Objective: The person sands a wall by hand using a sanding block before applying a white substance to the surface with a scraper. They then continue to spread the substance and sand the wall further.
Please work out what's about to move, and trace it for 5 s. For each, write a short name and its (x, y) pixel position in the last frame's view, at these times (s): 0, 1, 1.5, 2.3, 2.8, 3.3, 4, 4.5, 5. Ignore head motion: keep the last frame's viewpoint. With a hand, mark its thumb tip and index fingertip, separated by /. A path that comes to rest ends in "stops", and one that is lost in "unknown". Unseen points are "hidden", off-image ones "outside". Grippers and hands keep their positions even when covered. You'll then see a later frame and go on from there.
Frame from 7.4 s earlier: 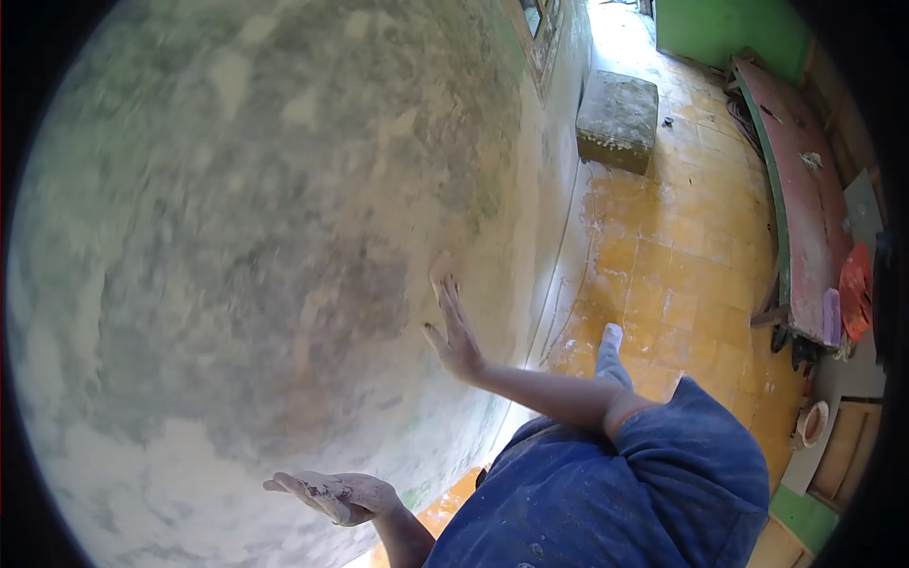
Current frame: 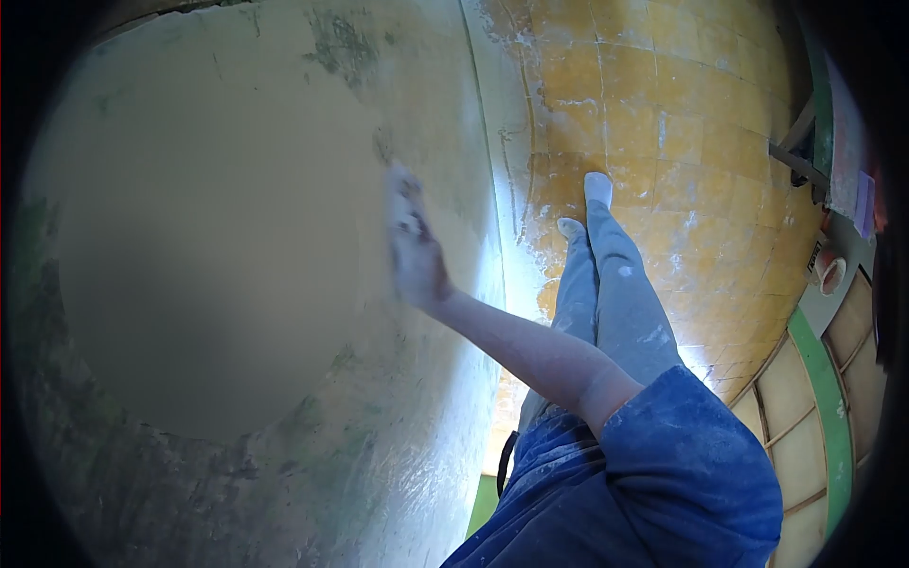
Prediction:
white sanding pad: (398, 196) (401, 231) (406, 223) (416, 206) (435, 234) (449, 246) (447, 244) (463, 264) (472, 264)
right hand: (402, 230)/(407, 193) (430, 248)/(432, 224) unknown

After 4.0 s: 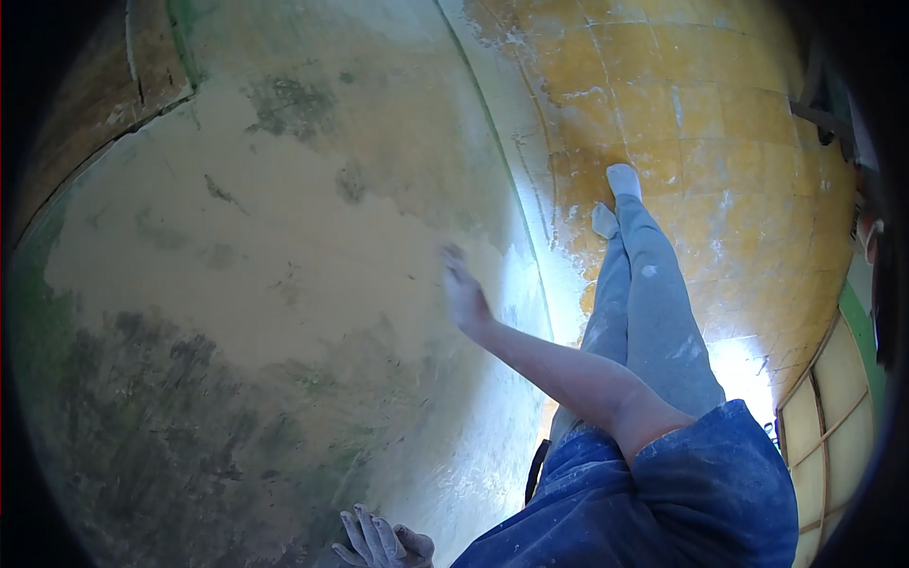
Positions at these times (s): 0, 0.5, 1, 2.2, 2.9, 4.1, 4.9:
white sanding pad: (450, 264) (474, 281) (487, 279) (479, 266) (493, 263) (248, 183) (245, 376)
left hand: (398, 530)/(378, 514) (398, 528)/(374, 514) (392, 527)/(368, 514) (390, 528)/(364, 515) (405, 504)/(374, 488) (404, 529)/(387, 513) (389, 543)/(372, 540)
right hand: (444, 267)/(437, 247) (465, 281)/(463, 263) (481, 283)/(477, 271) (461, 261)/(456, 257) (487, 275)/(484, 263) (274, 222)/(242, 199) (260, 387)/(221, 345)

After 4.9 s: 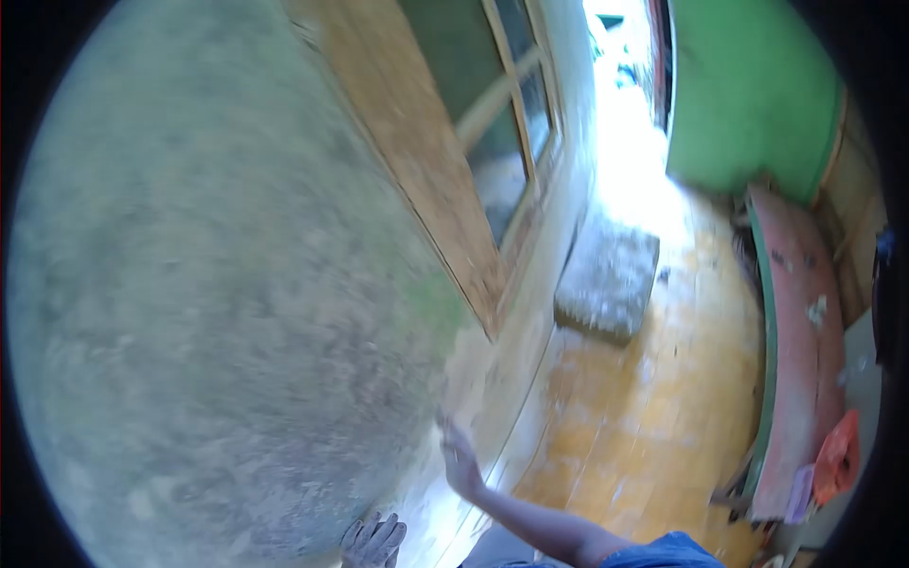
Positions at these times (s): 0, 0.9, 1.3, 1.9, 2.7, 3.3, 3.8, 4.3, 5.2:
putty-covered scraper blade: hidden (375, 513) (460, 476) (509, 490) (448, 495) (443, 475) (438, 466) (442, 454) (455, 439)
white sanding pad: (445, 433) (453, 370) (407, 265) (436, 415) (503, 419) hidden hidden hidden (533, 376)
left hand: (397, 539)/(404, 527) (403, 514)/(393, 499) (467, 470)/(451, 466) (507, 485)/(499, 492) (444, 480)/(442, 489) (436, 467)/(431, 489) (439, 461)/(427, 472) (443, 436)/(428, 456) (449, 410)/(438, 431)
right hand: (450, 441)/(448, 419) (465, 360)/(455, 361) (433, 259)/(395, 230) (447, 410)/(423, 407) (501, 418)/(498, 416) (508, 407)/(506, 404) (509, 399)/(508, 398) (509, 393)/(511, 393) (540, 370)/(537, 371)

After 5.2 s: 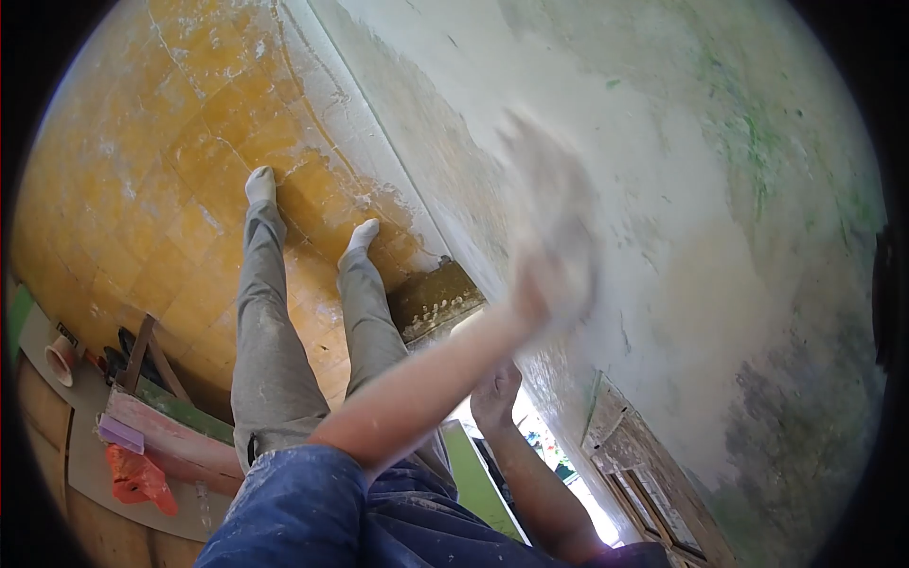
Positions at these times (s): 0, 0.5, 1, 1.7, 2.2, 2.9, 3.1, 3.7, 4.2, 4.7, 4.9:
putty-covered scraper blade: (540, 159) (482, 137) (511, 168) (426, 76) (461, 103) (465, 88) (443, 60) (482, 107) (487, 63) (415, 35) (514, 74)
white sanding pad: (473, 329) hidden hidden (471, 336) (466, 348) (460, 358) (459, 345) (464, 356) (459, 339) (463, 335) (463, 347)
left hand: (625, 244)/(617, 169) (526, 160)/(480, 114) (490, 116)/(483, 93) (461, 88)/(471, 73) (501, 118)/(453, 74) (461, 90)/(469, 71) (476, 75)/(474, 53) (518, 132)/(482, 61) (541, 114)/(524, 42) (447, 71)/(471, 43) (539, 91)/(512, 20)
right hand: (478, 359)/(476, 339) (474, 346)/(467, 338) (481, 342)/(471, 331) (486, 336)/(478, 325) (480, 349)/(469, 343) (461, 357)/(455, 341) (471, 349)/(465, 333) (469, 346)/(465, 331) (468, 339)/(461, 328) (480, 331)/(467, 325) (475, 331)/(462, 328)

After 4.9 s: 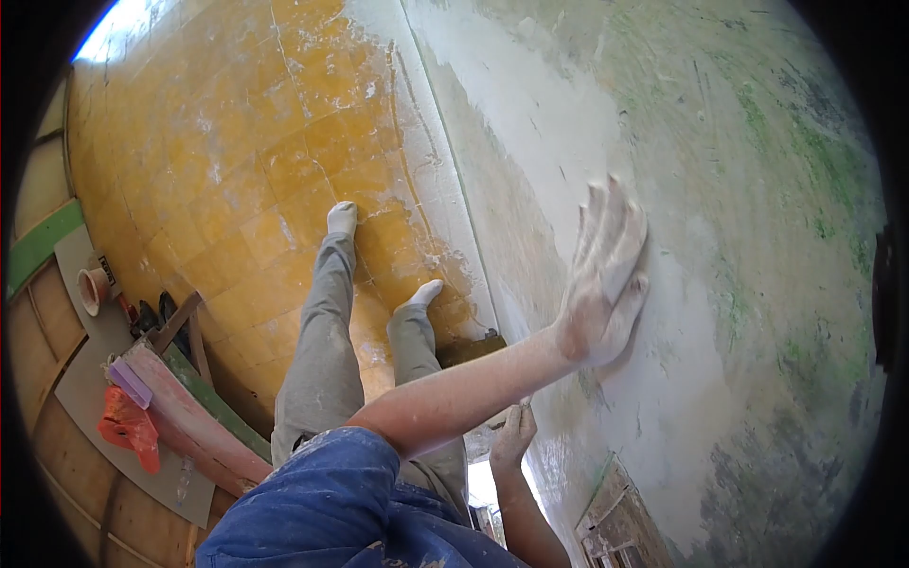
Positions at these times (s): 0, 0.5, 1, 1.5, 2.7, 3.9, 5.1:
putty-covered scraper blade: (605, 224) (564, 147) (516, 97) (541, 109) (552, 196) (487, 172) outside
white sanding pad: (503, 413) (509, 399) (507, 393) (501, 388) (490, 399) (536, 471) outside
left hand: (619, 241)/(613, 180) (579, 170)/(569, 126) (563, 135)/(568, 120) (577, 158)/(564, 126) (558, 204)/(552, 180) (479, 155)/(529, 129) outside
right hand: (516, 401)/(505, 397) (525, 400)/(518, 389) (523, 394)/(512, 385) (519, 387)/(506, 383) (499, 387)/(489, 380) (546, 488)/(569, 447) outside

